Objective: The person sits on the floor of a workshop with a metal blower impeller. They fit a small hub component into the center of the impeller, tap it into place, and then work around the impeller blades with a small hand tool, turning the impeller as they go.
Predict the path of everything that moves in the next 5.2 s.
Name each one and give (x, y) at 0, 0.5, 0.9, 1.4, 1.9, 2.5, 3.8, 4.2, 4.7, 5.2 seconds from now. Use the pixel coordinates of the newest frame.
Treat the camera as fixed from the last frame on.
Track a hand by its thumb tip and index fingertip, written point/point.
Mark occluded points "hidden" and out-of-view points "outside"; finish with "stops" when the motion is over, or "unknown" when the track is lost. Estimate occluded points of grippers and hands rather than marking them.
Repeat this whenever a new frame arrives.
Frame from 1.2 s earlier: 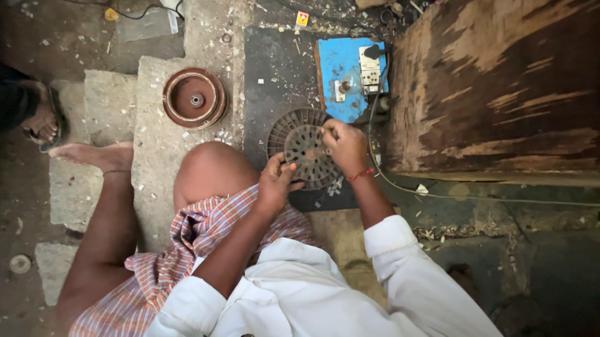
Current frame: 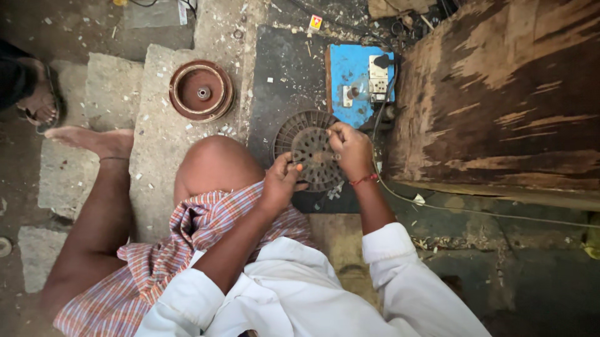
left hand: (300, 166)/(299, 155) (301, 166)/(300, 156) (301, 166)/(300, 156) (301, 166)/(301, 155) (302, 166)/(301, 155) (301, 167)/(301, 155) (302, 165)/(301, 153) (301, 158)/(302, 145) (299, 152)/(294, 140) (310, 182)/(292, 145)
right hand: (330, 131)/(331, 130) (324, 136)/(327, 133) (325, 138)/(328, 136) (323, 132)/(323, 129) (322, 138)/(324, 136) (317, 133)/(318, 128) (334, 117)/(334, 114) (321, 135)/(322, 132) (319, 143)/(321, 140) (317, 141)/(321, 139)

